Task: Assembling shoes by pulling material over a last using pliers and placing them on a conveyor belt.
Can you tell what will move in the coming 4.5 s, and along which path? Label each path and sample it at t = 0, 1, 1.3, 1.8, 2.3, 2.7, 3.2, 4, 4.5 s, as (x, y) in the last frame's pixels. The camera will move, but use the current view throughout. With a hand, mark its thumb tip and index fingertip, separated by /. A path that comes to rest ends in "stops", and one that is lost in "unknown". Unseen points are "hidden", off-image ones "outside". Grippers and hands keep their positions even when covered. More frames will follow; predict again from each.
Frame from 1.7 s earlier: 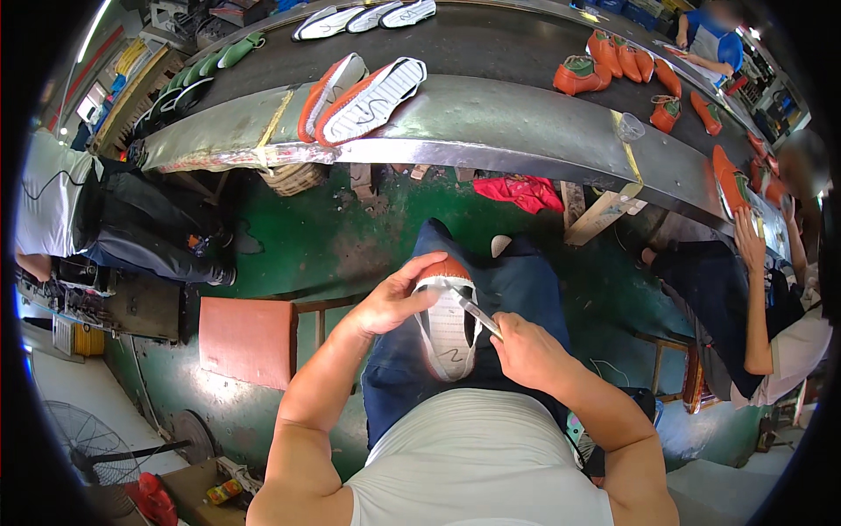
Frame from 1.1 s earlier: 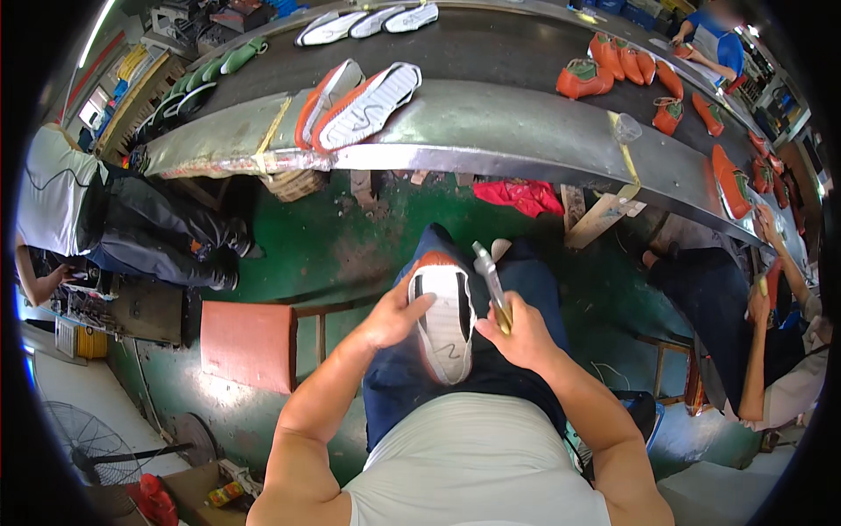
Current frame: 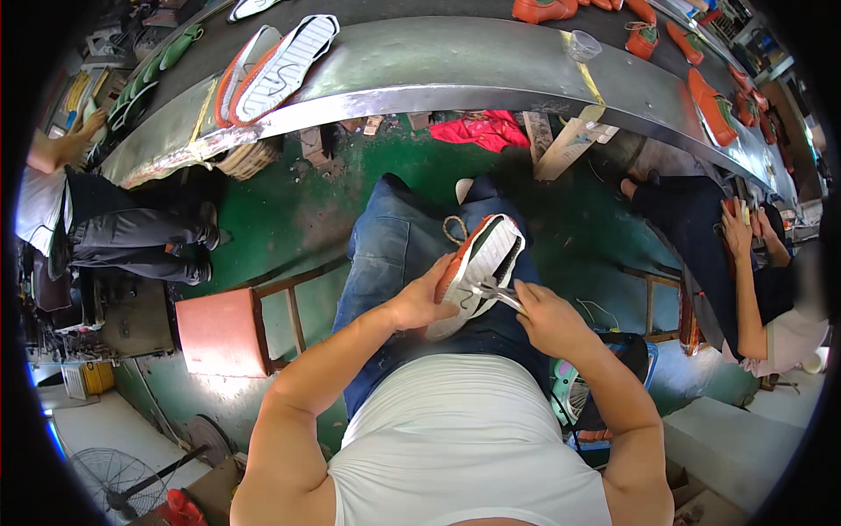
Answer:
metal lasting pliers: (499, 295) (490, 286) (510, 272) (503, 255) (530, 269) (540, 270) (501, 270) (521, 275) (523, 277)
orange shoe with white insole: (476, 274) (475, 264) (482, 262) (476, 264) (473, 254) (460, 270) (474, 266) (467, 269) (464, 272)
left hand: (458, 311)/(451, 255) (444, 250)/(450, 254) (464, 272)/(472, 244) (453, 282)/(451, 250) (433, 297)/(446, 233) (487, 229)/(470, 187) (461, 275)/(457, 272) (482, 251)/(473, 237) (481, 259)/(468, 244)
right hand: (518, 314)/(518, 287) (503, 311)/(503, 288) (517, 293)/(523, 281) (505, 272)/(513, 270) (521, 296)/(521, 290) (530, 301)/(528, 290) (513, 297)/(518, 285) (522, 291)/(513, 296) (529, 299)/(533, 304)

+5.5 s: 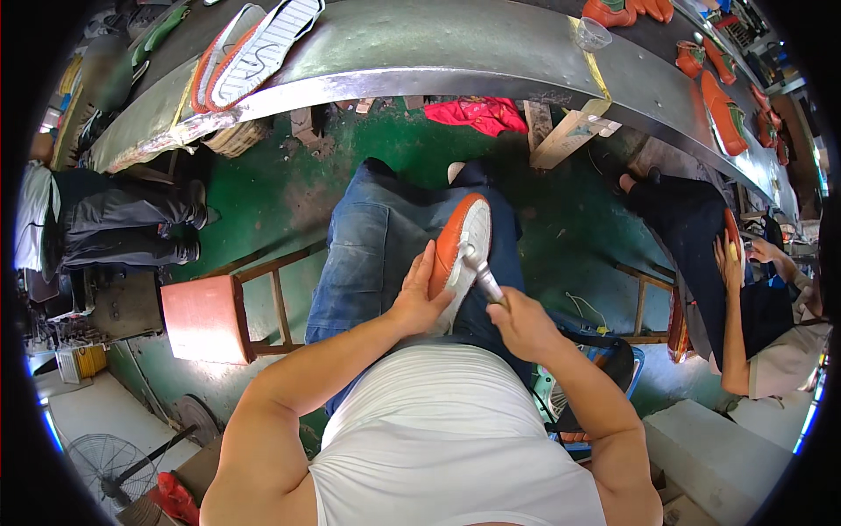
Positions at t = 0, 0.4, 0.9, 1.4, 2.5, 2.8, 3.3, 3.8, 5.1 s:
metal lasting pliers: (486, 280) (504, 286) (502, 274) (503, 261) (502, 265) (503, 271) (462, 287) (453, 245) (501, 376)
orange shoe with white insole: (460, 256) (441, 265) outside outside stops
orange shoe with white insole: (264, 53) (264, 53) (264, 53) (264, 53) (290, 77) (367, 148) (429, 255) (431, 246) (447, 330)
left hand: (448, 295)/(425, 242) (422, 299)/(417, 244) outside outside (328, 20)/outside (350, 112)/(329, 71) (408, 234)/(406, 191) (415, 224)/(414, 179) (439, 374)/(449, 349)
right hand: (486, 315)/(497, 316) (507, 304)/(500, 315) (509, 291)/(493, 304) (512, 274)/(491, 289) (510, 279)/(491, 295) (501, 298)/(495, 299) (466, 326)/(465, 307) (457, 274)/(458, 268) (457, 344)/(473, 332)

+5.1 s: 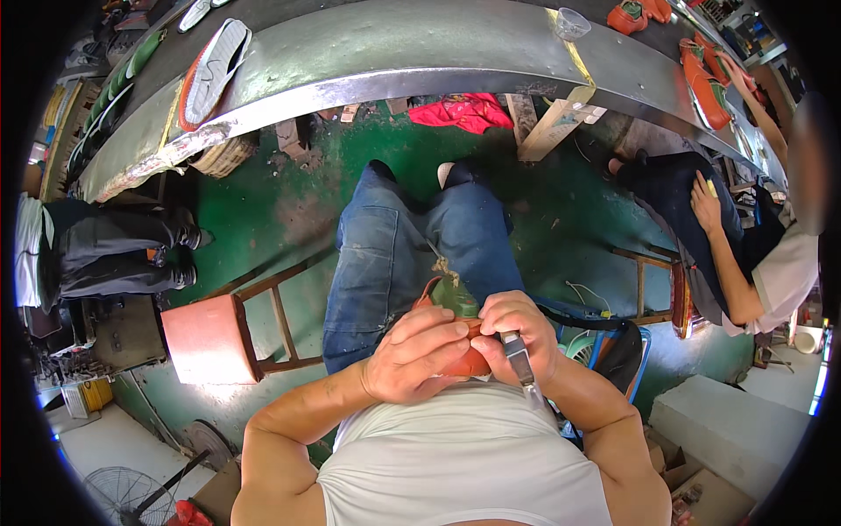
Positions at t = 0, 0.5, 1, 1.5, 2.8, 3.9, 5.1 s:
metal lasting pliers: (520, 366) (502, 219) (500, 222) (524, 265) (521, 263) (514, 251) (485, 282)
orange shoe with white insole: (455, 329) (465, 286) (449, 267) (468, 270) (477, 262) (466, 267) (462, 262)
left hand: (455, 372)/(465, 345) (466, 326)/(454, 260) (430, 242)/(433, 251) (447, 311)/(442, 252) (464, 288)/(478, 253) (433, 320)/(430, 252) (433, 274)/(434, 270)
right hand: (472, 339)/(489, 325) (484, 259)/(489, 238) (473, 261)/(483, 248) (525, 293)/(532, 279) (519, 290)/(524, 278) (529, 266)/(523, 271) (504, 312)/(497, 292)

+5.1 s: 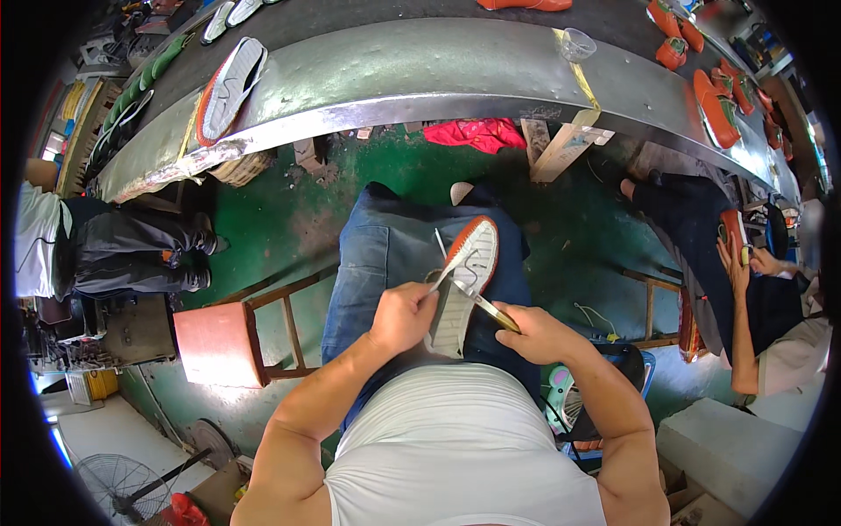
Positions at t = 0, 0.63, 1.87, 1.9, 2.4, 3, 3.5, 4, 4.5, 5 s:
metal lasting pliers: (484, 304) (472, 304) (479, 278) (478, 282) (465, 291) (507, 268) (507, 245) (500, 230) (496, 259) (479, 301)
orange shoe with white insole: (463, 283) (454, 278) (458, 285) (456, 288) (458, 284) (300, 1) outside outside stops
orange shoe with white insole: (231, 91) (231, 91) (231, 91) (231, 91) (231, 91) (231, 91) (231, 91) (231, 91) (242, 127) (413, 289)
left hand: (433, 294)/(435, 291) (449, 283)/(443, 254) (450, 319)/(434, 277) (448, 321)/(431, 278) (448, 322)/(430, 277) (263, 68)/(276, 39) (408, 3)/outside (254, 53)/(238, 44) (270, 92)/(265, 66) (402, 252)/(401, 215)
right hand: (500, 333)/(496, 314) (475, 332)/(479, 328) (488, 304)/(500, 308) (488, 305)/(500, 310) (482, 303)/(487, 305) (513, 284)/(495, 301) (512, 277)/(493, 296) (508, 262)/(488, 284) (507, 278)/(488, 299) (489, 323)/(486, 313)

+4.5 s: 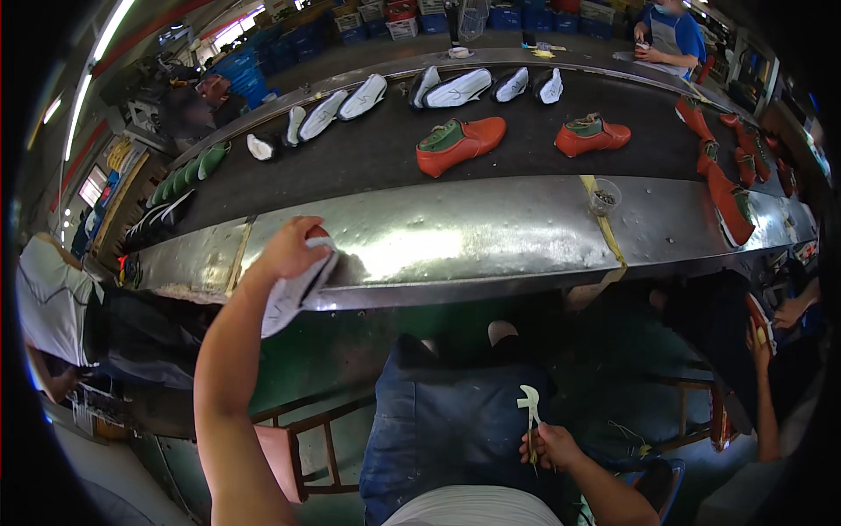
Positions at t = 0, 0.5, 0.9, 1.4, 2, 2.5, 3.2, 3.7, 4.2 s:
metal lasting pliers: (532, 416) (515, 465) (487, 495) (500, 511) (509, 485) (496, 459) (493, 492) (491, 514) (491, 514)
orange shoe with white insole: (297, 281) (458, 447) (469, 459) (480, 454) (486, 449) (469, 437) (494, 460) (494, 452) (502, 454)
left hand: (323, 251)/(316, 221) (449, 416)/(449, 382) (456, 431)/(457, 392) (478, 429)/(484, 385) (489, 414)/(493, 378) (461, 394)/(466, 370) (472, 440)/(476, 410) (470, 415)/(485, 398) (485, 403)/(496, 388)
right hand: (542, 421)/(524, 440) (524, 468)/(522, 458) (501, 482)/(496, 470) (522, 473)/(505, 473) (523, 466)/(513, 457) (516, 450)/(515, 432) (513, 439)/(490, 446) (514, 445)/(499, 462) (504, 476)/(509, 423)

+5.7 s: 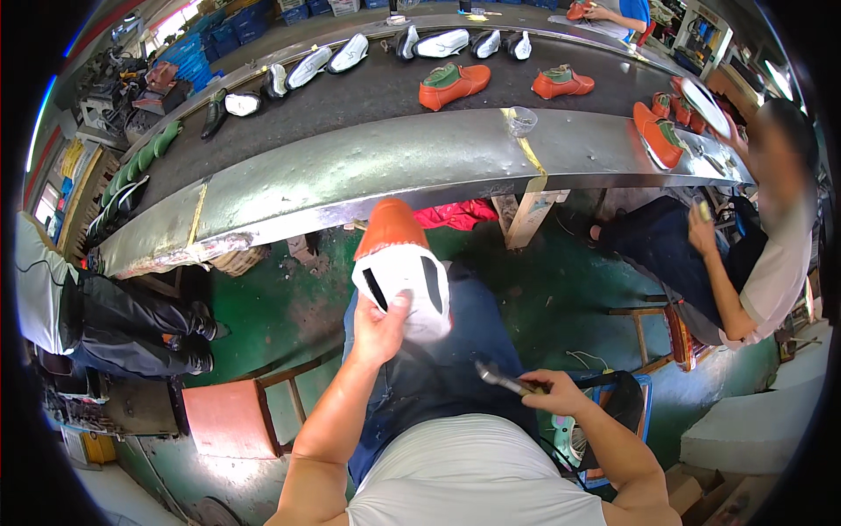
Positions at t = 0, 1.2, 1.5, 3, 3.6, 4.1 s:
metal lasting pliers: (507, 381) (458, 366) (467, 343) (497, 351) (492, 351) (481, 354)
orange shoe with white insole: (401, 270) (454, 350) (452, 348) (452, 338) (453, 347) (453, 350)
left hand: (400, 294)/(397, 272) (422, 338)/(435, 338) (426, 341)/(429, 334) (427, 385)/(416, 337) (442, 360)/(444, 320) (441, 342)/(433, 348)
right hand: (525, 398)/(519, 384) (483, 388)/(484, 374) (487, 369)/(487, 346) (504, 368)/(502, 377) (497, 377)/(501, 374) (495, 378)/(496, 372)

